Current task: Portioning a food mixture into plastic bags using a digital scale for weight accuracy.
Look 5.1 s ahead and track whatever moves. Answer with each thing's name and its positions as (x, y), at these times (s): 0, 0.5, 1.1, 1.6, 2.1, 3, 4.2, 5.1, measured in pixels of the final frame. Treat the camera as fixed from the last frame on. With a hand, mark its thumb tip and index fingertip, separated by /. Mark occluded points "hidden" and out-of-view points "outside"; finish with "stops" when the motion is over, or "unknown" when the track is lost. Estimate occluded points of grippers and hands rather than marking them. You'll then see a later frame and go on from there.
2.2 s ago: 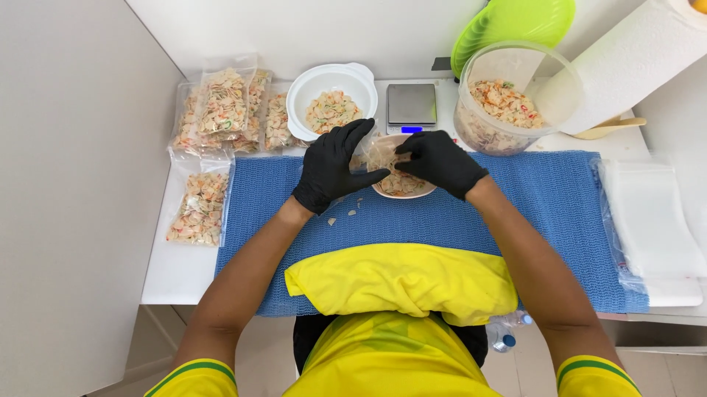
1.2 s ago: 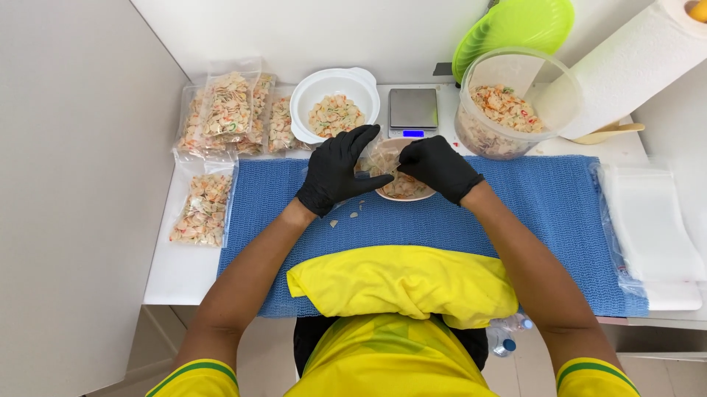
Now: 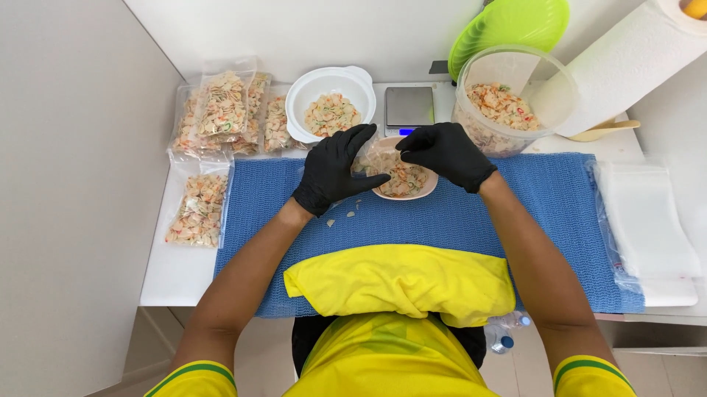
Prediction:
small clear plastic bag: (370, 159) (371, 158) (369, 158) (371, 159) (357, 154) (366, 159) (368, 158) (344, 151)
left hand: (387, 176)/(375, 124) (386, 176)/(374, 124) (385, 175)/(373, 124) (386, 177)/(374, 124) (381, 169)/(362, 117) (385, 176)/(373, 124) (385, 176)/(373, 124) (372, 160)/(353, 107)
right hand: (401, 155)/(399, 148) (401, 140)/(400, 133) (405, 159)/(401, 154) (388, 148)/(388, 139) (389, 179)/(387, 164) (394, 175)/(393, 165) (403, 164)/(402, 161) (392, 174)/(391, 170)

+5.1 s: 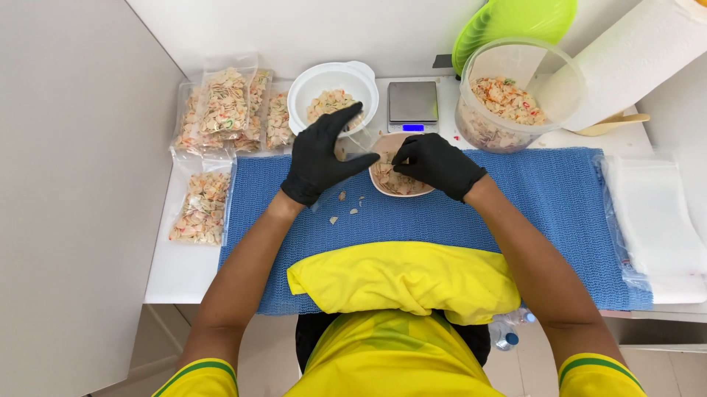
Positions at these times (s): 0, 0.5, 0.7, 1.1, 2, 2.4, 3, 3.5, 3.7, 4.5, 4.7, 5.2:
small clear plastic bag: (347, 146) (365, 149) (367, 150) stops
left hand: (376, 155)/(356, 101) (388, 164)/(372, 113) (389, 168)/(374, 115) stops
right hand: (396, 168)/(395, 165) (408, 155)/(405, 148) (398, 170)/(397, 166) (408, 131)/(405, 126) (410, 165)/(407, 160) (407, 132)/(404, 128) (408, 156)/(409, 151) (404, 130)/(403, 124) (410, 158)/(408, 149) (413, 151)/(405, 144) (406, 170)/(400, 162) (406, 136)/(403, 128)

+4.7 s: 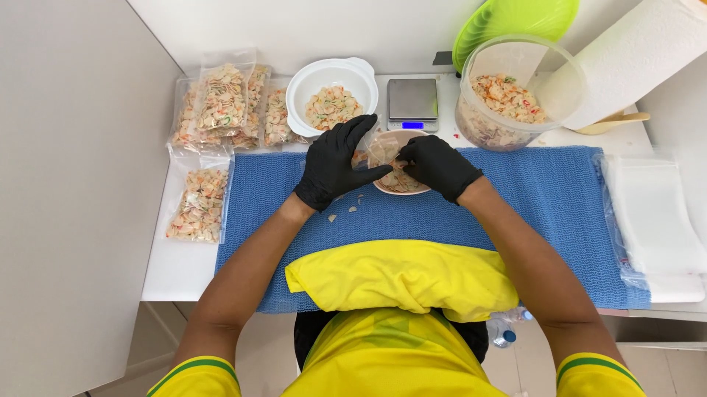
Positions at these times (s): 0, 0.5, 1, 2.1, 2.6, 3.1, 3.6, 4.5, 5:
right hand: (405, 169)/(398, 161) (405, 135)/(401, 127) (402, 157)/(400, 152) (410, 134)/(407, 130) (405, 160)/(404, 157) (403, 165)/(404, 153) (404, 141)/(404, 135) (403, 130)/(403, 126) (406, 166)/(402, 161)

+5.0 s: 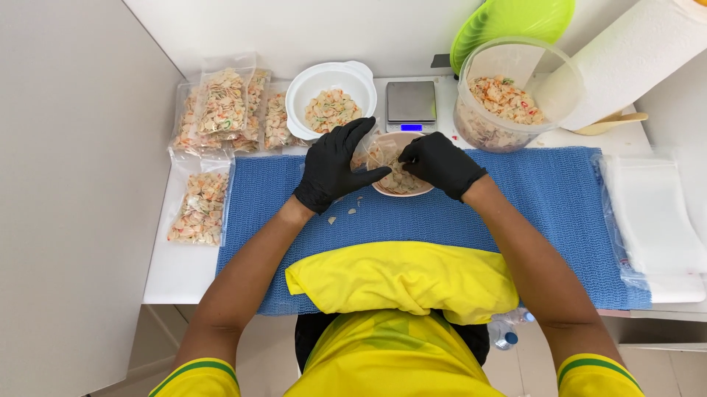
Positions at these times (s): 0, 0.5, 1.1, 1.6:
left hand: (388, 171)/(373, 117) (380, 163)/(360, 110) (390, 174)/(376, 118) (391, 174)/(375, 118)
right hand: (405, 167)/(401, 162) (403, 141)/(399, 135) (407, 160)/(410, 158) (403, 161)/(404, 152)

